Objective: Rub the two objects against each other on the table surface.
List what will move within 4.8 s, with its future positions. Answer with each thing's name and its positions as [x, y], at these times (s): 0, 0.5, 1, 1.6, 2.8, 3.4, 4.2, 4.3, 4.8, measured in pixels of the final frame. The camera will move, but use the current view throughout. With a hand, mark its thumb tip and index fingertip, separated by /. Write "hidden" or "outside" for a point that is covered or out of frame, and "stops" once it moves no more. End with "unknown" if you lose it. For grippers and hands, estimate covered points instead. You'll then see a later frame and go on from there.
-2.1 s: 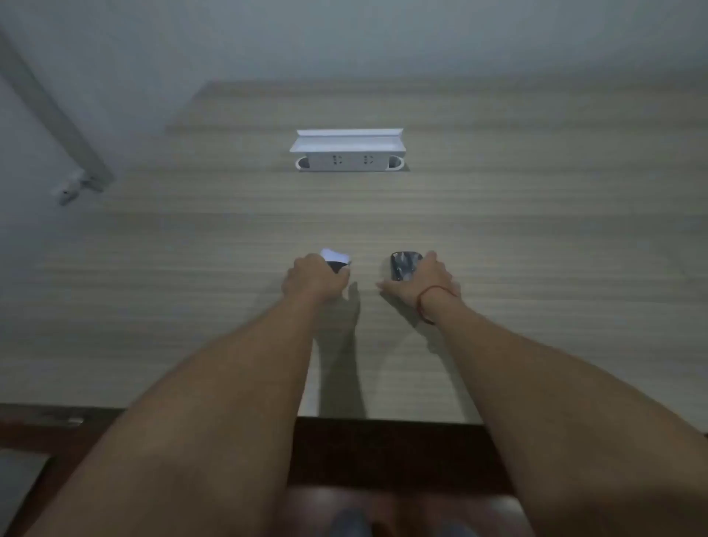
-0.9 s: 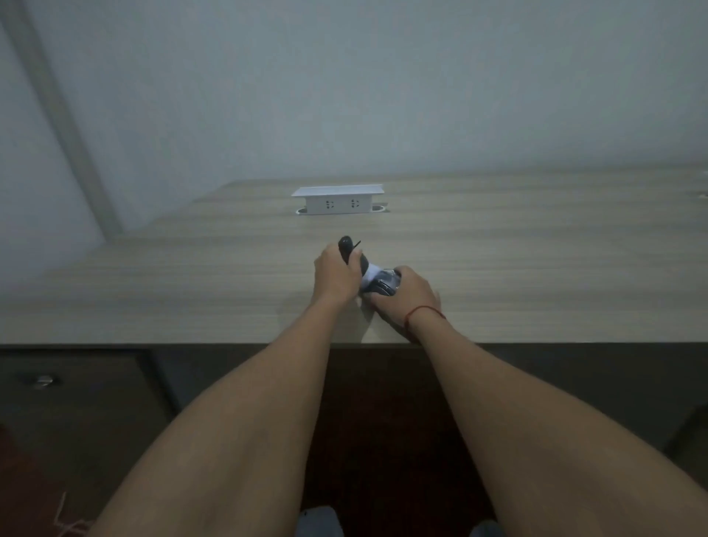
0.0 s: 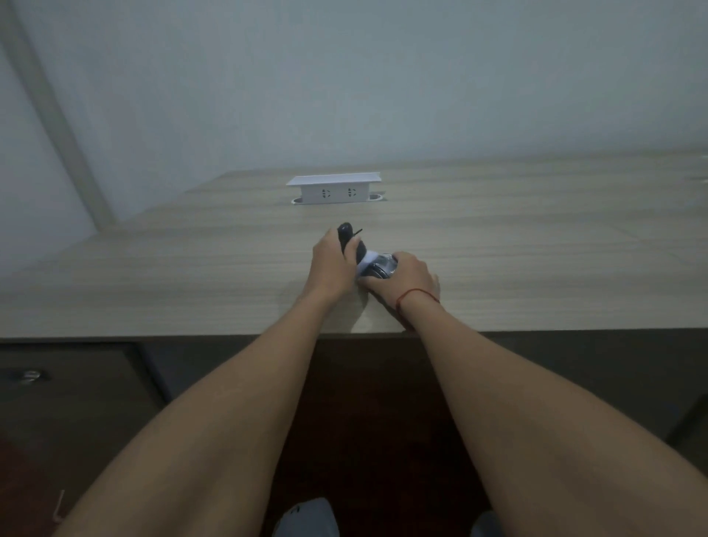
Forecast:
left hand: [349, 235]/[343, 238] [350, 230]/[337, 234] [351, 238]/[345, 238] [344, 233]/[335, 237] [349, 247]/[345, 252] [337, 237]/[335, 241] [348, 240]/[345, 246] [353, 245]/[351, 251] [349, 237]/[343, 245]
right hand: [357, 275]/[383, 269] [365, 275]/[389, 263] [361, 272]/[386, 266] [362, 277]/[380, 269] [367, 261]/[391, 262] [391, 247]/[393, 264] [393, 247]/[393, 265] [392, 245]/[392, 264] [386, 248]/[387, 266]

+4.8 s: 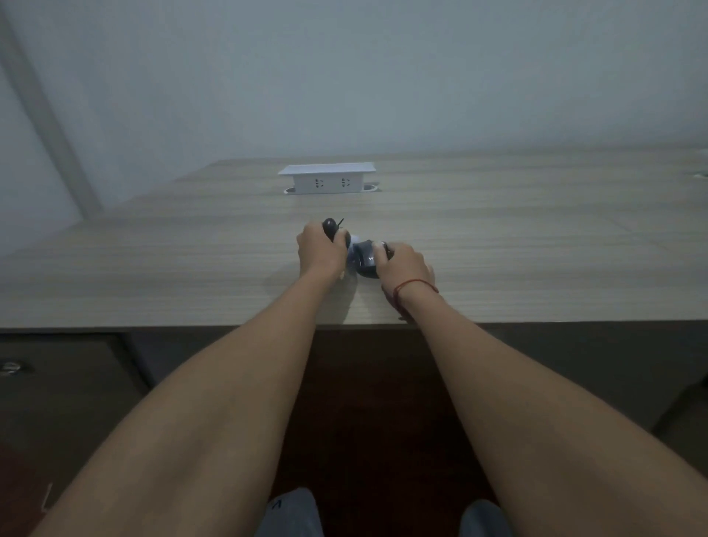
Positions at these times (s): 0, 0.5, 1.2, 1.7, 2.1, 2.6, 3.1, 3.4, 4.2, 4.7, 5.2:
black brush with white bristles: [344, 239] [345, 255] [349, 238] [339, 239] [332, 235] [339, 237] [337, 229] [334, 234] [338, 243] [332, 229] [336, 245]
left hand: [342, 228]/[335, 236] [346, 242]/[340, 251] [351, 222]/[340, 229] [337, 225]/[325, 224] [331, 222]/[323, 222] [338, 221]/[331, 225] [337, 216]/[329, 221] [334, 222]/[327, 226] [340, 230]/[333, 236] [334, 216]/[330, 225] [337, 227]/[331, 234]
right hand: [379, 239]/[380, 258] [382, 238]/[385, 255] [354, 265]/[374, 258] [356, 267]/[368, 259] [358, 265]/[376, 247] [374, 267]/[381, 243] [362, 241]/[391, 248] [364, 245]/[393, 239] [355, 250]/[395, 235] [355, 257]/[375, 237] [356, 262]/[391, 230]

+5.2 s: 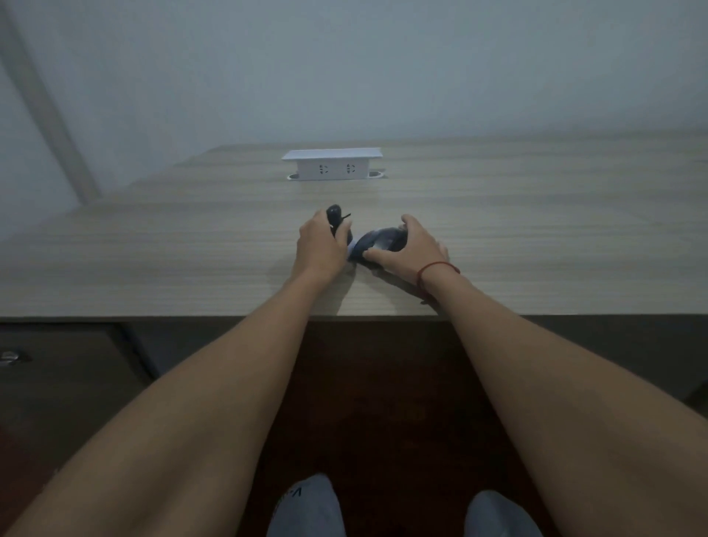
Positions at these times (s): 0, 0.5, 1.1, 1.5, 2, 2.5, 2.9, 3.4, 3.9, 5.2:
black brush with white bristles: [344, 233] [348, 231] [363, 222] [351, 230] [364, 220] [358, 224] [351, 233] [355, 235] stops
dark gray computer mouse: [379, 245] [383, 247] [387, 247] [385, 249] [385, 250] [388, 254] [390, 253] [393, 248] stops
left hand: [346, 214]/[339, 221] [350, 215]/[343, 221] [363, 202]/[356, 215] [355, 212]/[345, 220] [363, 203]/[354, 212] [357, 208]/[348, 219] [350, 217]/[339, 223] [356, 220]/[348, 228] [357, 226]/[348, 231] [360, 229]/[352, 235]
right hand: [365, 250]/[401, 217] [356, 250]/[387, 231] [361, 257]/[389, 227] [361, 257]/[386, 226] [356, 261]/[381, 227] [371, 265]/[399, 220] [376, 259]/[387, 225] [377, 257]/[393, 225] [384, 244]/[395, 224] [389, 236]/[397, 225]

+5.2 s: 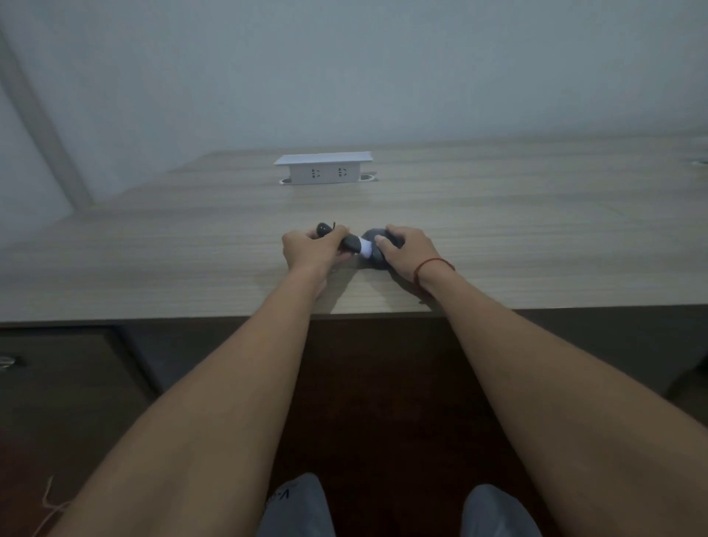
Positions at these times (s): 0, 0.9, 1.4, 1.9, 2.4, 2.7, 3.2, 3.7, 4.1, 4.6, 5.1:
black brush with white bristles: [347, 241] [348, 234] [342, 231] [335, 246] [326, 233] [352, 247] [337, 232] [345, 228] [341, 240] [339, 231] [349, 222]
left hand: [350, 231]/[342, 236] [352, 226]/[342, 236] [347, 220]/[337, 228] [341, 229]/[331, 234] [326, 219]/[320, 228] [353, 232]/[343, 242] [342, 214]/[327, 223] [348, 214]/[336, 218] [345, 231]/[333, 231] [344, 215]/[334, 222] [348, 202]/[339, 215]
right hand: [378, 237]/[385, 227] [376, 240]/[392, 225] [378, 264]/[391, 232] [381, 259]/[386, 230] [373, 251]/[391, 228] [370, 245]/[391, 231] [366, 255]/[383, 236] [371, 261]/[384, 233] [387, 261]/[395, 227] [382, 237]/[398, 231] [347, 255]/[388, 224]

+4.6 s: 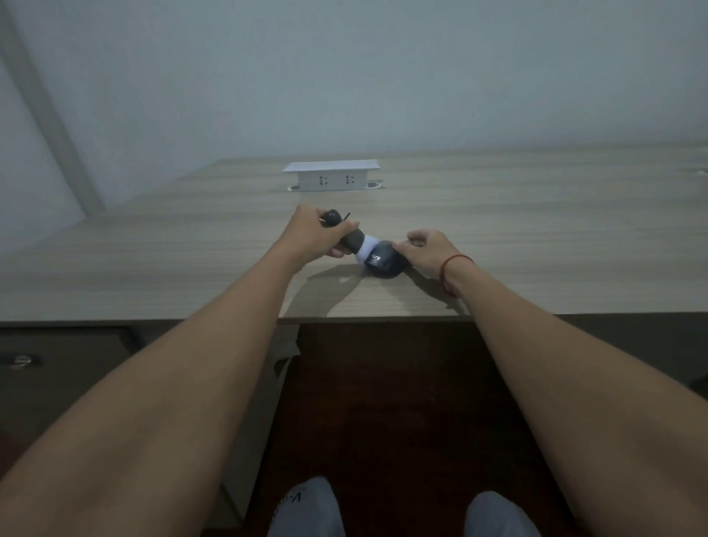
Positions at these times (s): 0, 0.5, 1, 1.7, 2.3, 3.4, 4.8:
black brush with white bristles: [350, 236] [359, 228] [368, 221] [366, 228] [365, 224] [365, 232] [362, 242]
left hand: [355, 220]/[345, 227] [359, 207]/[350, 220] [374, 201]/[357, 209] [367, 217]/[353, 216] [368, 212]/[353, 213] [371, 218]/[356, 220] [365, 224]/[355, 235]
right hand: [392, 242]/[407, 237] [358, 260]/[397, 230] [364, 263]/[397, 230] [365, 266]/[391, 238] [364, 265]/[409, 222] [371, 268]/[386, 241] [394, 241]/[394, 239]

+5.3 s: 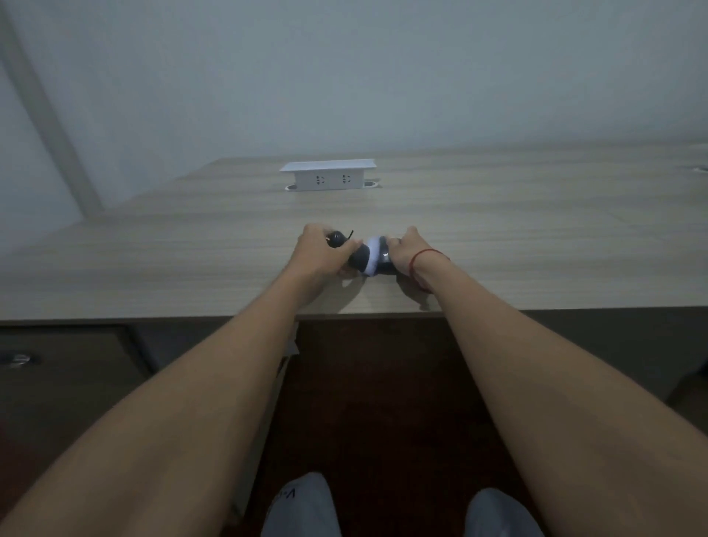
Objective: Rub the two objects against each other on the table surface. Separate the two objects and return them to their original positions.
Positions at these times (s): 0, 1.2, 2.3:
black brush with white bristles: [355, 252] [328, 262] [340, 231]
dark gray computer mouse: [389, 257] [383, 250] [401, 227]
left hand: [358, 240]/[346, 253] [333, 250]/[304, 250] [367, 231]/[334, 232]
right hand: [388, 238]/[411, 233] [365, 251]/[390, 232] [382, 234]/[418, 226]

